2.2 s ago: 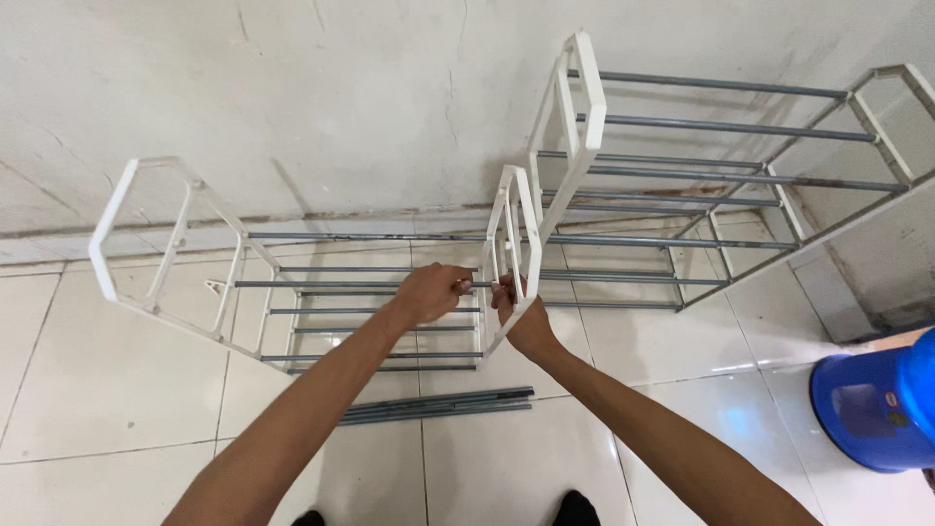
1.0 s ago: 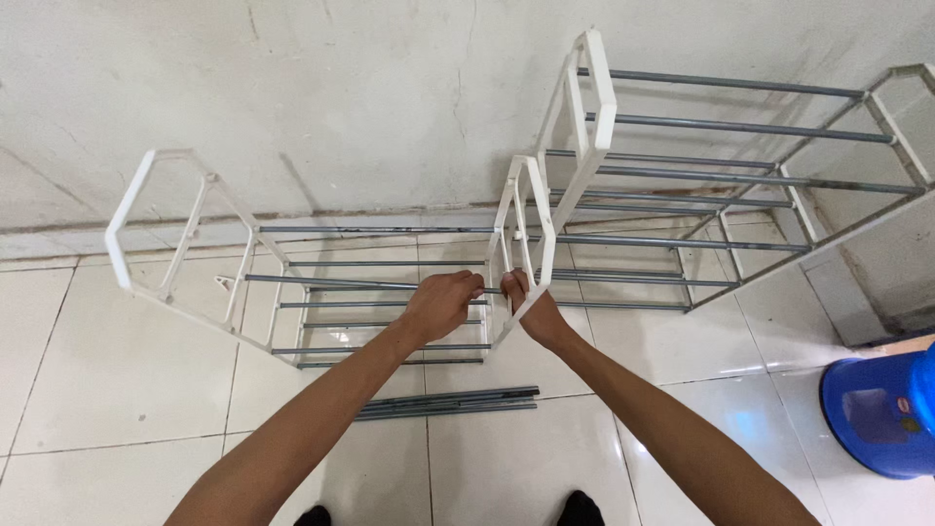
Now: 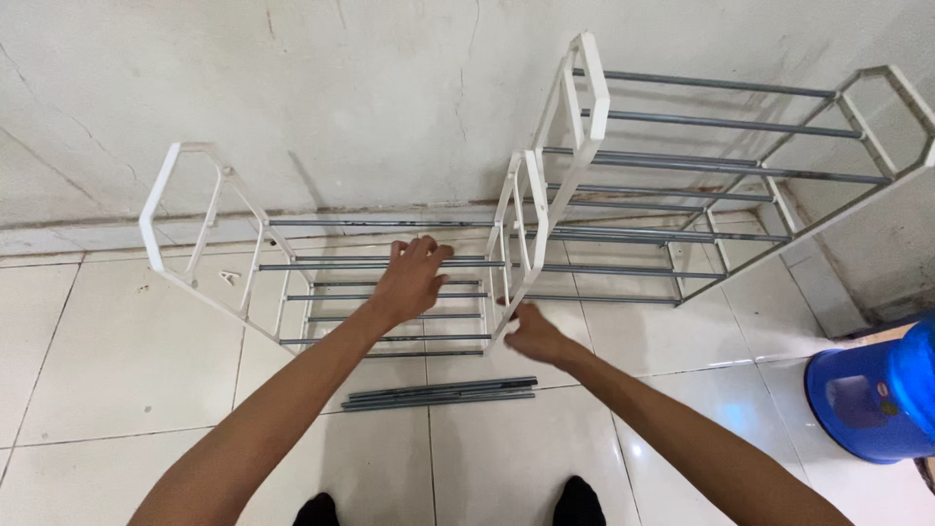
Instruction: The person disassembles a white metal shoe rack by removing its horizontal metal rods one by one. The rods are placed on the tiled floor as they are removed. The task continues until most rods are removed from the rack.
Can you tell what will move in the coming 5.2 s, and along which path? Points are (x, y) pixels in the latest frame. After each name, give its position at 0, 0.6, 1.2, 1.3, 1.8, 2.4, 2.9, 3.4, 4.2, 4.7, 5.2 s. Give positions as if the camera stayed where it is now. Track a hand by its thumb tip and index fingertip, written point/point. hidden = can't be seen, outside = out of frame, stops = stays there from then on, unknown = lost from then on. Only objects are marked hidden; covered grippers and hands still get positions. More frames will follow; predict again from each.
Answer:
gray metal rod: (384, 266) (399, 260) (401, 251) (398, 252) (379, 250) (389, 249) (391, 244) (388, 245) (392, 243) (391, 246) (399, 274)
white shoe rack with gray rods: (380, 279) (393, 273) (401, 267) (400, 269) (388, 270) (392, 270) (393, 266) (393, 266) (391, 265) (393, 264) (400, 262)
left hand: (444, 280)/(450, 255) (420, 261)/(422, 264) (401, 275)/(407, 239) (383, 279)/(386, 244) (276, 344)/(251, 363) (268, 310)/(258, 276) (271, 307)/(268, 298) (268, 298)/(266, 272) (267, 297)/(261, 269) (277, 313)/(262, 272) (289, 336)/(292, 328)
right hand: (506, 338)/(499, 299) (510, 308)/(508, 310) (474, 324)/(471, 325) (453, 312)/(447, 308) (349, 281)/(337, 259) (324, 268)/(311, 255) (325, 255)/(318, 252) (294, 264)/(291, 249) (308, 256)/(275, 254) (310, 282)/(317, 280) (322, 322)/(323, 317)

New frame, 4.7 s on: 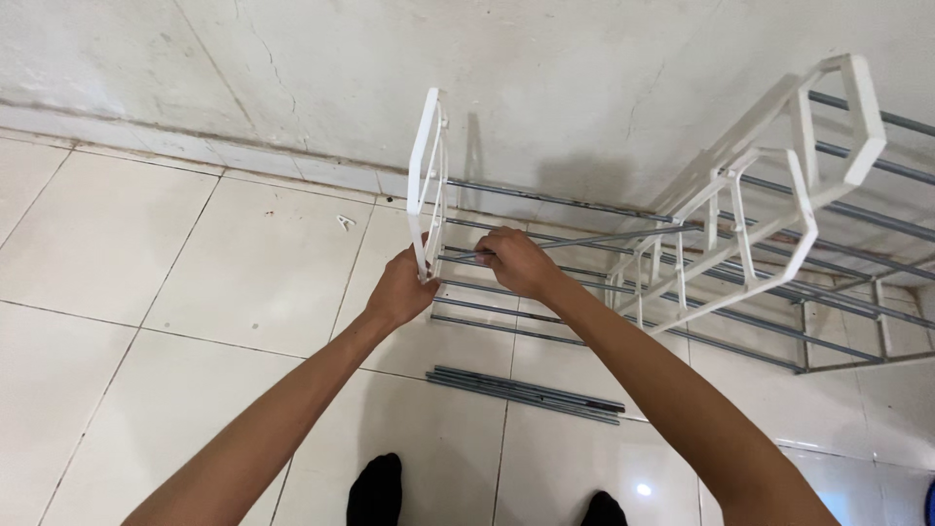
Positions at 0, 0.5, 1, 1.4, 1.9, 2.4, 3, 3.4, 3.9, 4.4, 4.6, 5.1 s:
gray metal rod: (568, 243) (580, 274) (552, 288) (533, 306) (543, 327) (563, 342) (561, 326) (552, 316) (552, 320) (539, 353) (535, 356) (533, 364)
white shoe rack with gray rods: (542, 259) (567, 256) stops
left hand: (435, 281)/(427, 237) (455, 309)/(452, 301) (418, 305)/(418, 311) (465, 320)/(464, 322) (496, 323)/(493, 324) (506, 338)/(510, 343) (508, 321)/(506, 328) (503, 312)/(504, 317) (517, 317)/(524, 319) (526, 354)/(531, 349) (521, 357)/(527, 353) (517, 360)/(524, 355)
right hand: (476, 259)/(480, 258) (489, 304)/(488, 299) (546, 297)/(543, 296) (549, 317)/(547, 307) (616, 352)/(626, 357) (640, 361)/(637, 354) (629, 343)/(629, 339) (622, 340)/(621, 334) (628, 342)/(627, 338) (600, 370)/(598, 365) (595, 373)/(591, 366) (592, 376)/(589, 369)

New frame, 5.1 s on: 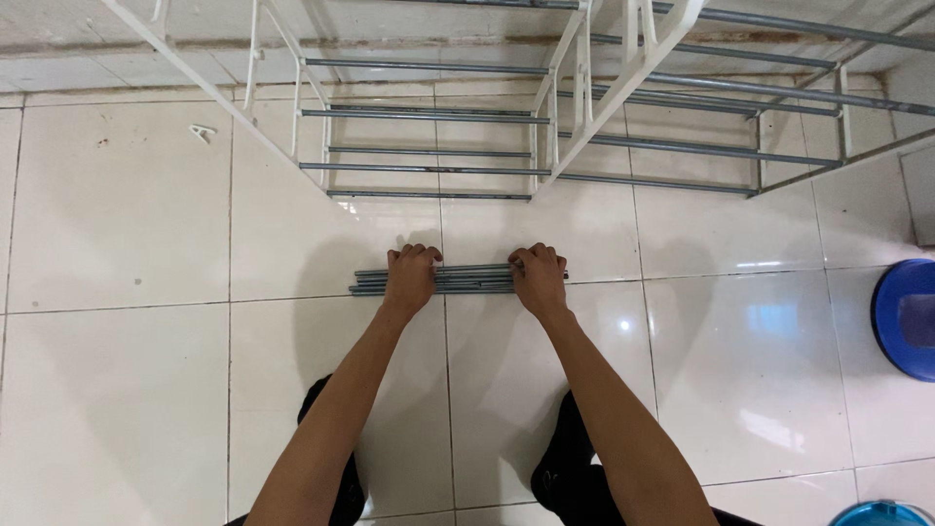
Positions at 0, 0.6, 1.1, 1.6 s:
left hand: (429, 269)/(437, 262) (428, 269)/(441, 258) (436, 228)/(466, 219) (417, 208)/(452, 190)
right hand: (516, 271)/(512, 263) (511, 278)/(511, 257) (528, 264)/(522, 216) (569, 272)/(549, 202)

